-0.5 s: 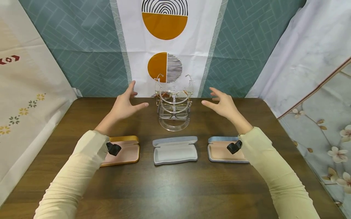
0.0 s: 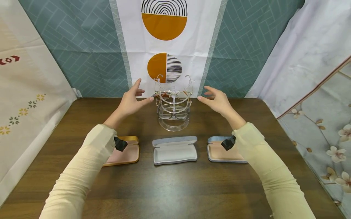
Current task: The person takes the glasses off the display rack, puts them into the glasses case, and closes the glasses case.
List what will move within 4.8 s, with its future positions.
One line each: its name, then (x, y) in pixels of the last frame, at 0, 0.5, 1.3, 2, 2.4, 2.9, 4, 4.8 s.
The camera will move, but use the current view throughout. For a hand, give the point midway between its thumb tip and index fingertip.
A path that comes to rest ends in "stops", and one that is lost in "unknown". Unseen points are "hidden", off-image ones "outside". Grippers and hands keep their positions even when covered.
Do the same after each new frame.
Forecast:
gold wire-frame glasses: (174, 94) (174, 94) (174, 94) (174, 93) (174, 93) (173, 92) (174, 97) (175, 105)
left hand: (145, 88) (146, 87) (150, 87) (153, 88) (153, 89) (152, 87) (151, 93) (151, 101)
right hand: (200, 92) (196, 91) (191, 90) (191, 89) (190, 89) (191, 88) (194, 91) (197, 99)

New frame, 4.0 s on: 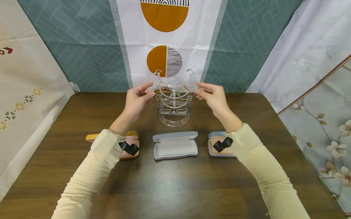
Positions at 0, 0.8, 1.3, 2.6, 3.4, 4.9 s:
gold wire-frame glasses: (174, 92) (175, 100) (177, 108) (176, 124) (175, 133) (176, 141)
left hand: (151, 88) (151, 96) (151, 101) (150, 117) (149, 126) (152, 136)
right hand: (195, 86) (198, 94) (200, 101) (201, 116) (199, 124) (196, 133)

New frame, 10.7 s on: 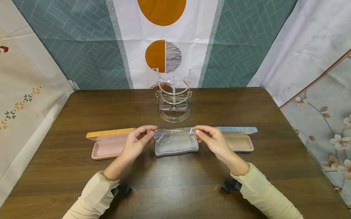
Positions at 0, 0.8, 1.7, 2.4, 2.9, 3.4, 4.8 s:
gold wire-frame glasses: (175, 133) (177, 132) (177, 133) (171, 133) (163, 136) (155, 138) (137, 142)
left hand: (153, 131) (155, 136) (158, 141) (152, 141) (143, 144) (136, 145) (120, 147)
right hand: (193, 131) (194, 130) (195, 130) (188, 139) (179, 141) (171, 143) (152, 146)

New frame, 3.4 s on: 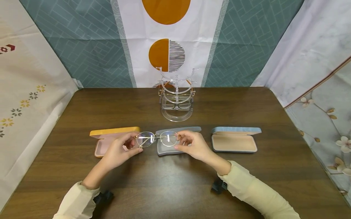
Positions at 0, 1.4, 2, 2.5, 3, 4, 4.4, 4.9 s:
gold wire-frame glasses: (157, 137) (139, 141) (134, 142) (129, 144) (124, 146) (122, 145) stops
left hand: (139, 144) (123, 146) (117, 148) (111, 152) (108, 151) (107, 152) (104, 149) (104, 149)
right hand: (173, 142) (154, 145) (148, 146) (144, 147) (140, 145) (135, 143) stops

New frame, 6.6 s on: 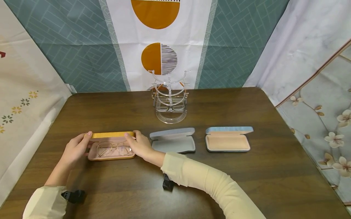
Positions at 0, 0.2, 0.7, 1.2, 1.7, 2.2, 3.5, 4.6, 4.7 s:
left hand: (89, 134) (88, 135) (89, 135) (90, 137) (90, 139) (90, 141) (91, 146) (91, 148) (92, 149)
right hand: (127, 132) (127, 131) (125, 132) (125, 132) (125, 133) (126, 136) (126, 139) (126, 142) (126, 142)

